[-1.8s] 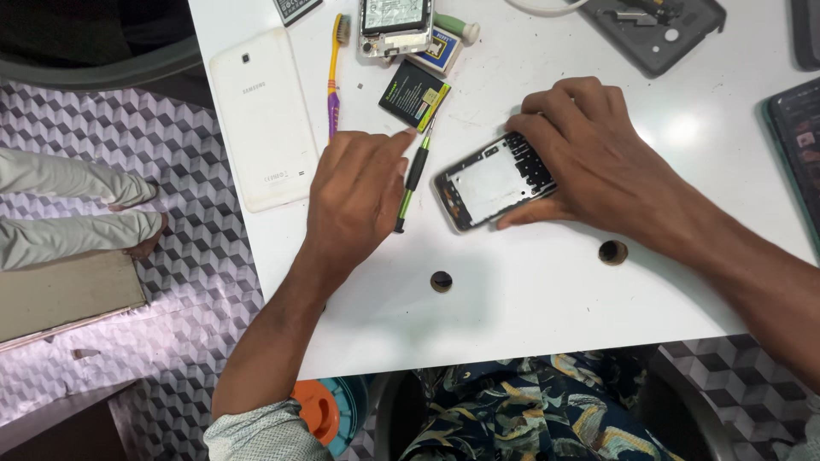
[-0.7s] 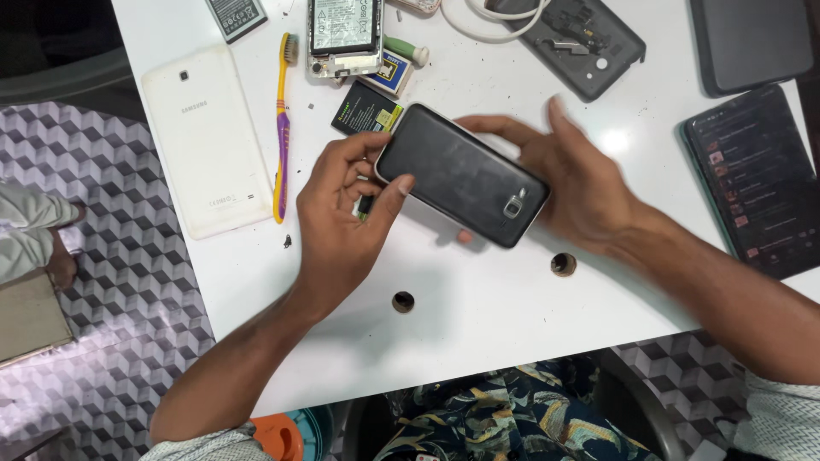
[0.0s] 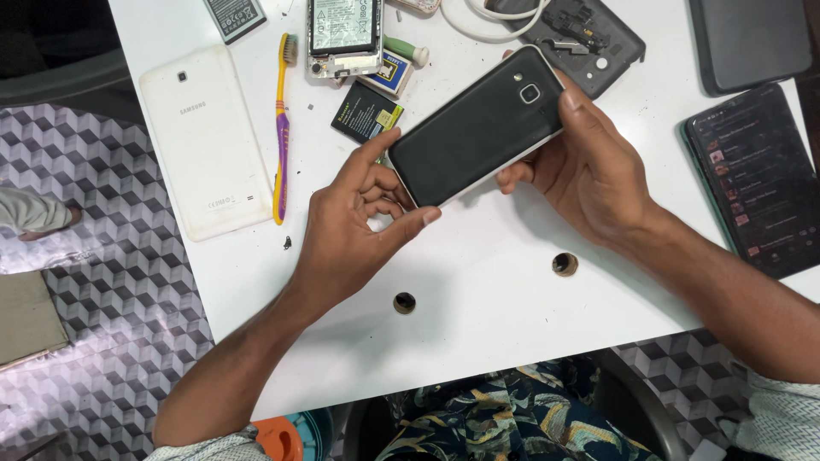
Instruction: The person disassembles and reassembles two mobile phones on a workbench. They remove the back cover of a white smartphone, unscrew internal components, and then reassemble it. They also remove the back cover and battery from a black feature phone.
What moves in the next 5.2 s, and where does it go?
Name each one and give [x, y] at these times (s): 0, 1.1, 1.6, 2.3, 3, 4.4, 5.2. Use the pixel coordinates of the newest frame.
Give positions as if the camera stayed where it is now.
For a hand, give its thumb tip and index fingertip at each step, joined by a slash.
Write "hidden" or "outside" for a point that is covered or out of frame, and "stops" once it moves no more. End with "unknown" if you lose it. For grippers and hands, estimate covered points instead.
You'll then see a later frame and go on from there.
white smartphone body: [479, 133] [508, 164] [504, 161] [495, 171] [499, 181] [487, 181] [496, 174]
black phone back cover: [477, 129] [505, 163] [500, 159] [489, 169] [490, 178] [479, 178] [492, 171]
left hand: [431, 215]/[398, 134] [468, 268]/[464, 185] [466, 268]/[456, 184] [466, 264]/[441, 164] [466, 266]/[459, 174] [454, 269]/[438, 171] [455, 274]/[450, 184]
right hand: [575, 95]/[509, 66] [558, 155]/[510, 66] [529, 168]/[502, 75] [504, 218]/[490, 88] [495, 203]/[492, 103] [462, 225]/[484, 106] [504, 188]/[500, 91]

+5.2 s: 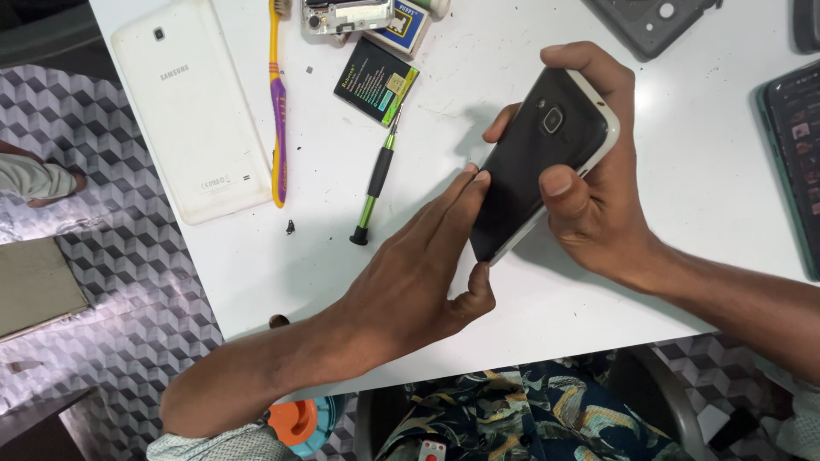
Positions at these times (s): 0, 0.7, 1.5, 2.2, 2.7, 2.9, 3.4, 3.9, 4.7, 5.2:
white smartphone body: [541, 164] [537, 161] [527, 135] [551, 125] [546, 128] [533, 133] [531, 132] [536, 135] [526, 161] [593, 119]
black phone back cover: [536, 160] [534, 153] [518, 132] [542, 122] [540, 127] [526, 131] [525, 128] [531, 131] [492, 142] [394, 72]
left hand: [481, 271]/[482, 171] [473, 258]/[476, 187] [500, 250]/[485, 199] [481, 241]/[494, 184] [481, 248]/[499, 197] [493, 262]/[502, 205] [490, 249]/[491, 200] [493, 241]/[499, 202] [391, 217]/[410, 185] [319, 134]/[300, 93]
right hand: [560, 189]/[554, 59] [570, 144]/[540, 59] [508, 241]/[536, 55] [527, 230]/[557, 57] [539, 235]/[550, 55] [527, 237]/[537, 64] [518, 236]/[541, 60] [519, 232]/[552, 61] [519, 227]/[566, 64] [553, 162]/[575, 83]

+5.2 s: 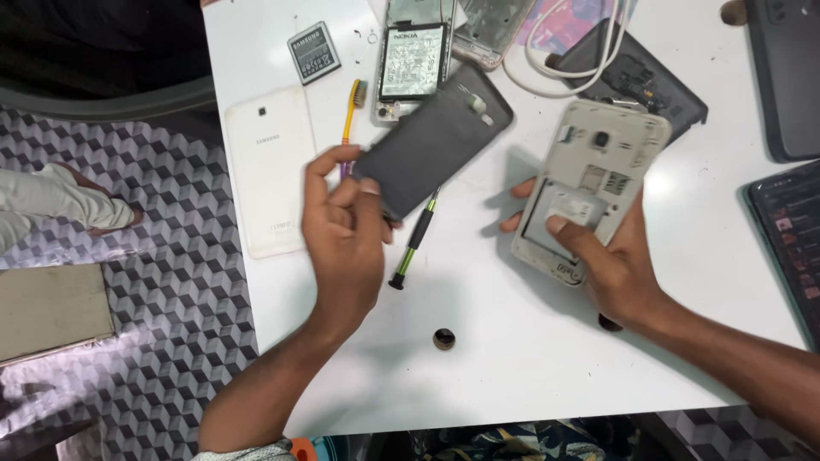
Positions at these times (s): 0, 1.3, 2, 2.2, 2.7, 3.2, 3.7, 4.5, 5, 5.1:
white smartphone body: [589, 192] [558, 197] [558, 206] [548, 246] [516, 262] stops
black phone back cover: [430, 143] [489, 141] [489, 141] [489, 141] [489, 141] [489, 141] [489, 141] [489, 144] [509, 146] [526, 123]
green and black screwdriver: [419, 230] [425, 211] [336, 164] [332, 174] [270, 195] [255, 206] [264, 194] [291, 185] [303, 177] [302, 176]
left hand: [370, 184]/[360, 152] [426, 224]/[405, 231] [343, 181]/[312, 143] [326, 174]/[329, 137] [318, 174]/[316, 149] [311, 171]/[314, 161] [317, 162]/[318, 153] [333, 158]/[332, 143] [339, 160]/[339, 142] [338, 159]/[339, 141]
right hand: [557, 223]/[575, 164] [609, 176]/[550, 177] [609, 176]/[591, 139] [563, 196]/[580, 150] [535, 221]/[549, 181] [544, 222]/[535, 193] [521, 157]/[480, 122] [534, 143]/[473, 113] [536, 128]/[522, 105] [552, 103]/[545, 90]

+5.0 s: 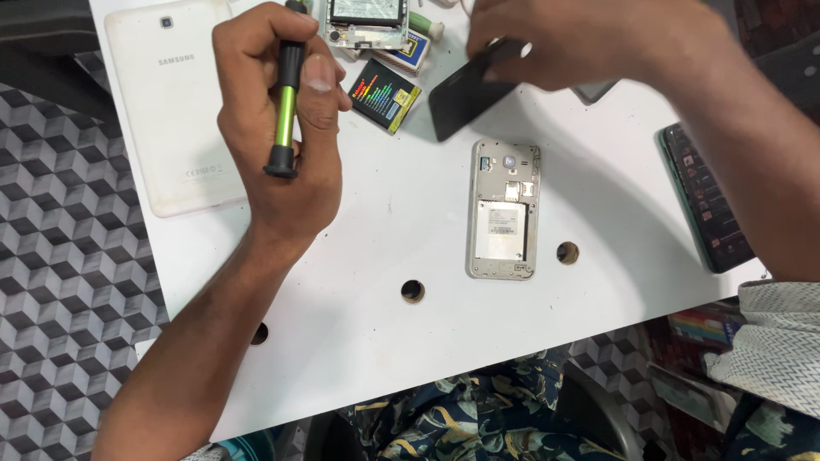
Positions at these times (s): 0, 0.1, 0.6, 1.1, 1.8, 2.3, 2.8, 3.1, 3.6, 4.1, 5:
white smartphone body: [504, 210] [504, 210] [504, 210] [505, 193] [490, 188] [472, 182] stops
black phone back cover: [477, 87] [493, 63] [512, 36] stops
green and black screwdriver: [290, 67] [290, 64] [264, 55] [209, 237] [406, 141] [403, 133] [418, 147] [426, 151] [425, 151] [428, 153] [437, 154]
left hand: [316, 67]/[307, 49] [316, 66]/[306, 48] [294, 53]/[287, 30] [232, 224]/[236, 203] [420, 141]/[359, 74] [395, 152]/[357, 106] [419, 168]/[393, 122] [429, 170]/[410, 129] [422, 169]/[411, 132] [424, 173]/[415, 134] [430, 174]/[431, 124]
right hand: [502, 70]/[486, 45] [515, 43]/[506, 31] [576, 131]/[575, 35] [489, 288]/[499, 147] [473, 287]/[504, 150] [467, 280]/[491, 153] stops

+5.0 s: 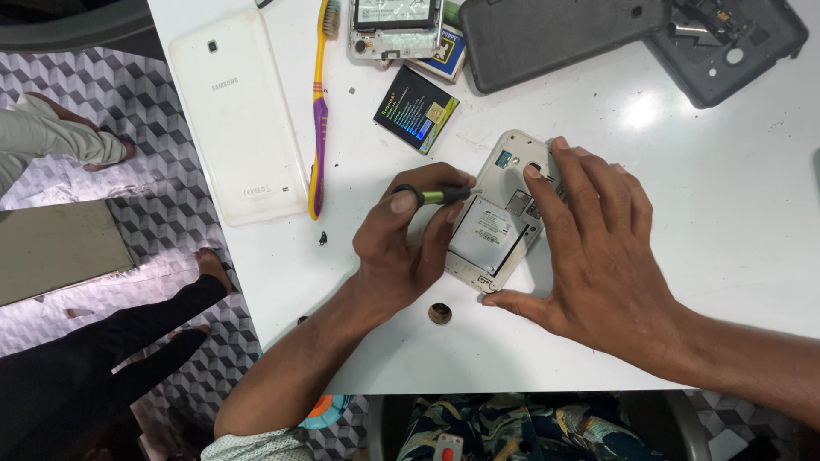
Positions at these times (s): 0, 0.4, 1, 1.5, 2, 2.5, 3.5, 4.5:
green and black screwdriver: [443, 196] [446, 193] [461, 195] [468, 196] [466, 199] [462, 197] [467, 210] [463, 204]
left hand: [450, 203]/[415, 183] [458, 202]/[417, 184] [465, 212]/[440, 187] [475, 217]/[454, 181] [476, 216]/[452, 187] [487, 216]/[440, 177] [486, 217]/[457, 196] [487, 209]/[456, 195]

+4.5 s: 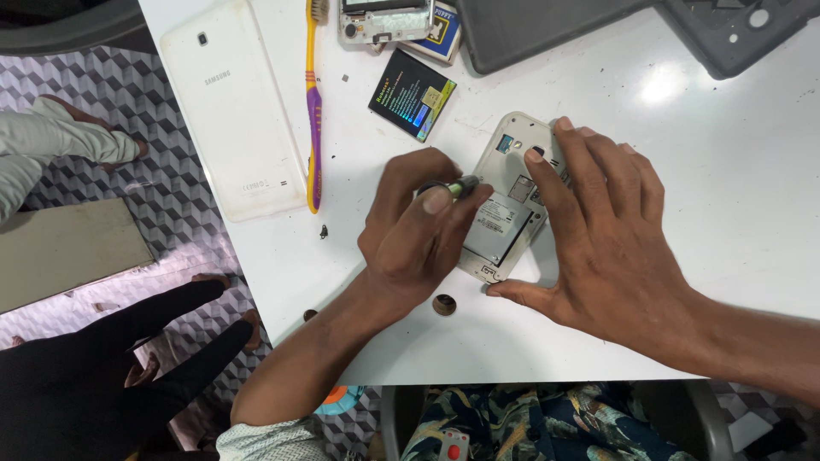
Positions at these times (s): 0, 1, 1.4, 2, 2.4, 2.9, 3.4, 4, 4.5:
left hand: [488, 192]/[452, 176] [476, 196]/[440, 162] [487, 203]/[475, 185] [491, 196]/[471, 176] [471, 193]/[454, 161] [472, 196]/[463, 158] [482, 199]/[466, 177] [470, 196]/[443, 160] [480, 199]/[441, 164]

